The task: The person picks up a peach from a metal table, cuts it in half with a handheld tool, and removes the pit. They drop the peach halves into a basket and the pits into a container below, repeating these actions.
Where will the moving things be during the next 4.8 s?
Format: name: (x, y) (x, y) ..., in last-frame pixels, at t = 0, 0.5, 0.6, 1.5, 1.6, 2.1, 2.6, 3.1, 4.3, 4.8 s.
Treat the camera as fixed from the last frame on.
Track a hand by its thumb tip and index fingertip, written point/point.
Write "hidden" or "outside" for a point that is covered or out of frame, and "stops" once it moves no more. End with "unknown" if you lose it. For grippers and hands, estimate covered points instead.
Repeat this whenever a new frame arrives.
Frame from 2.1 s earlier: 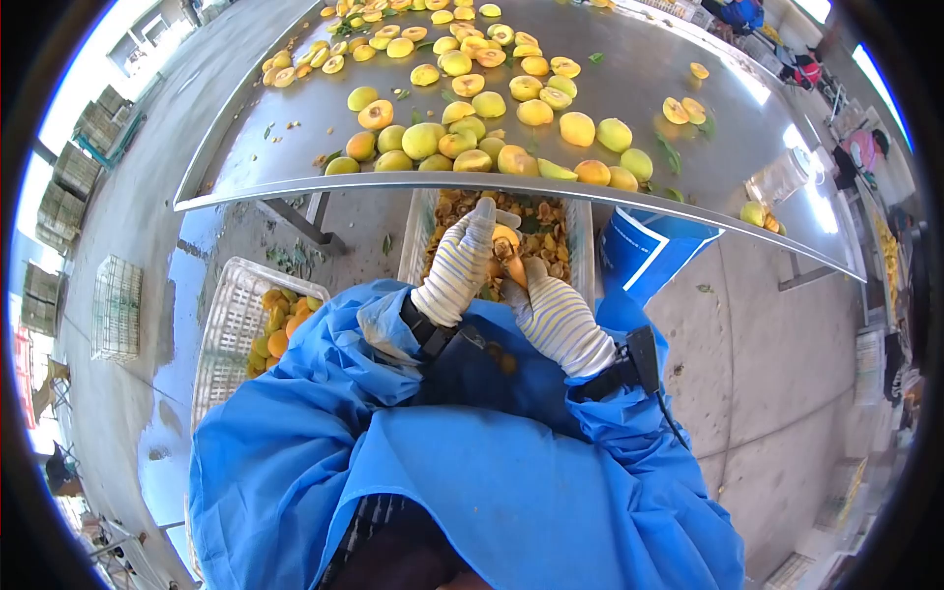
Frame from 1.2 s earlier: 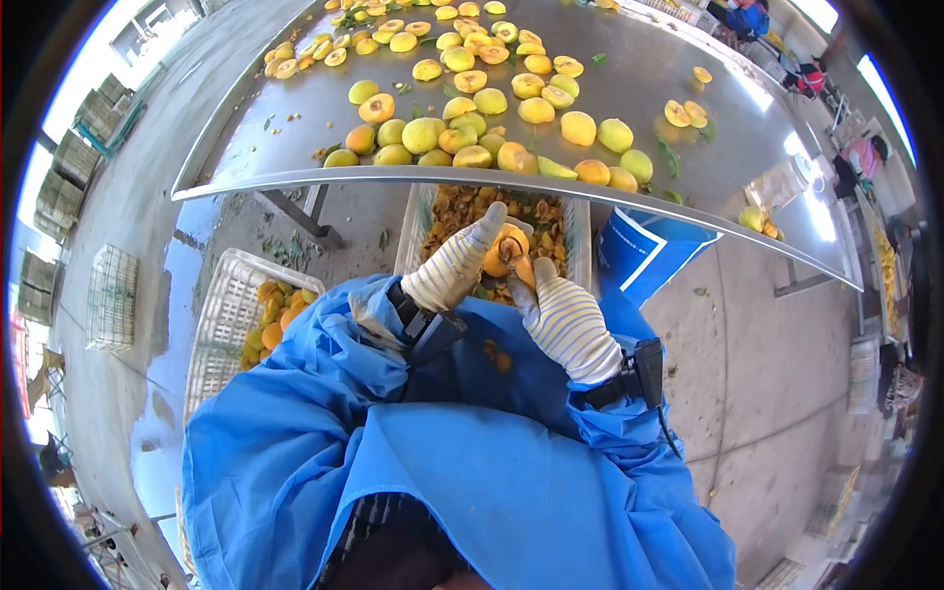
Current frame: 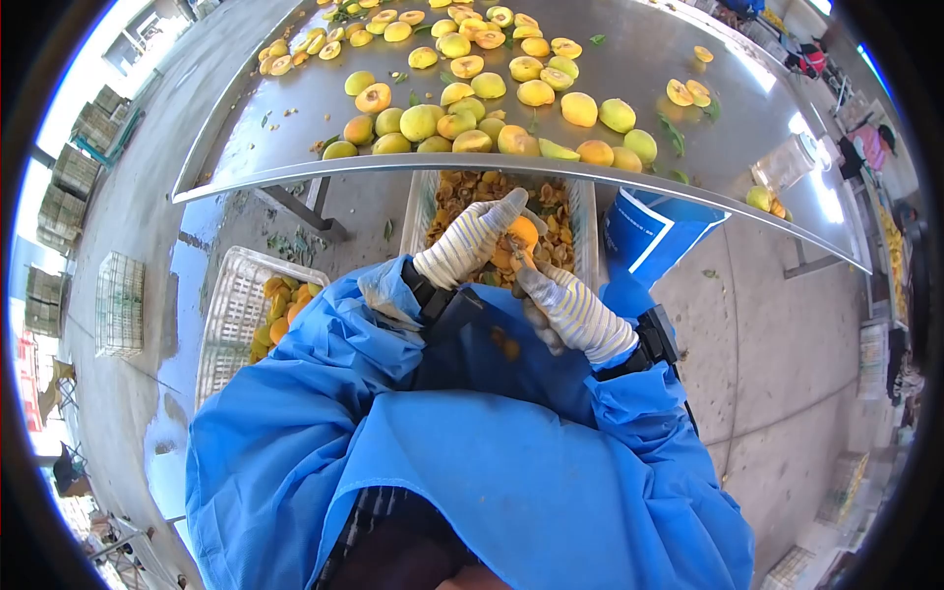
wooden-handled pitting tool: (525, 258) (520, 270) (527, 263) (543, 250) (543, 241) (551, 254) (544, 223) (544, 232) (523, 251) (513, 259)
yellow peach half: (578, 109) (578, 109) (578, 109) (578, 109) (578, 109) (587, 102) (507, 191) (508, 205) (501, 228) (506, 235)
left hand: (515, 187)/(540, 227) (514, 188)/(537, 225) (509, 177)/(543, 209) (394, 156)/(391, 131) (490, 123)/(492, 103) (589, 118)/(586, 85) (479, 145)/(527, 176) (469, 179)/(512, 159) (481, 185)/(516, 195) (506, 197)/(531, 211)
right hand: (525, 266)/(522, 300) (529, 253)/(511, 289) (543, 245)/(520, 282) (552, 271)/(545, 223) (553, 267)/(546, 220) (556, 273)/(563, 226) (538, 251)/(542, 232) (537, 251)/(534, 261) (513, 272)/(528, 257) (506, 275)/(514, 292)

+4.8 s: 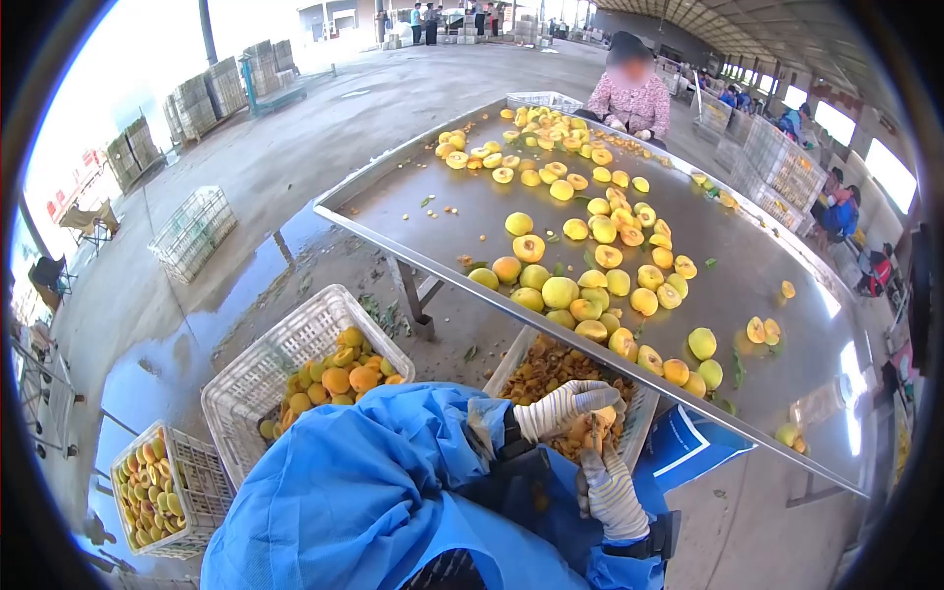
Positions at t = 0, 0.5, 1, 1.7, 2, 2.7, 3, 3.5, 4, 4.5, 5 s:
wooden-handled pitting tool: (594, 438) (595, 438) (595, 442) (607, 433) (605, 445) (608, 443) (613, 436) (605, 439) (614, 441) (618, 433) (638, 428)
yellow peach half: (599, 419) (600, 420) (609, 415) (575, 385) hidden hidden hidden hidden hidden hidden hidden
yellow-green peach half: (649, 360) (649, 360) (649, 360) (649, 360) (649, 360) (660, 357) (643, 345) (596, 399) (596, 421) (603, 410) (608, 416)
left hand: (612, 392)/(621, 407) (609, 385)/(616, 403) (615, 381)/(622, 400) (575, 342)/(586, 362) (417, 314)/(413, 305) (665, 367)/(650, 346) (655, 346)/(659, 325) (602, 412)/(603, 399) (603, 430)/(610, 418) (610, 403)/(622, 385) (605, 393)/(619, 398)
right hand: (588, 448)/(580, 461) (590, 448)/(578, 458) (609, 439)/(578, 458) (599, 445)/(587, 454) (598, 461)/(622, 429) (604, 461)/(620, 432) (609, 453)/(631, 422) (601, 456)/(632, 423) (607, 455)/(627, 434) (608, 446)/(623, 436) (627, 433)/(633, 427)

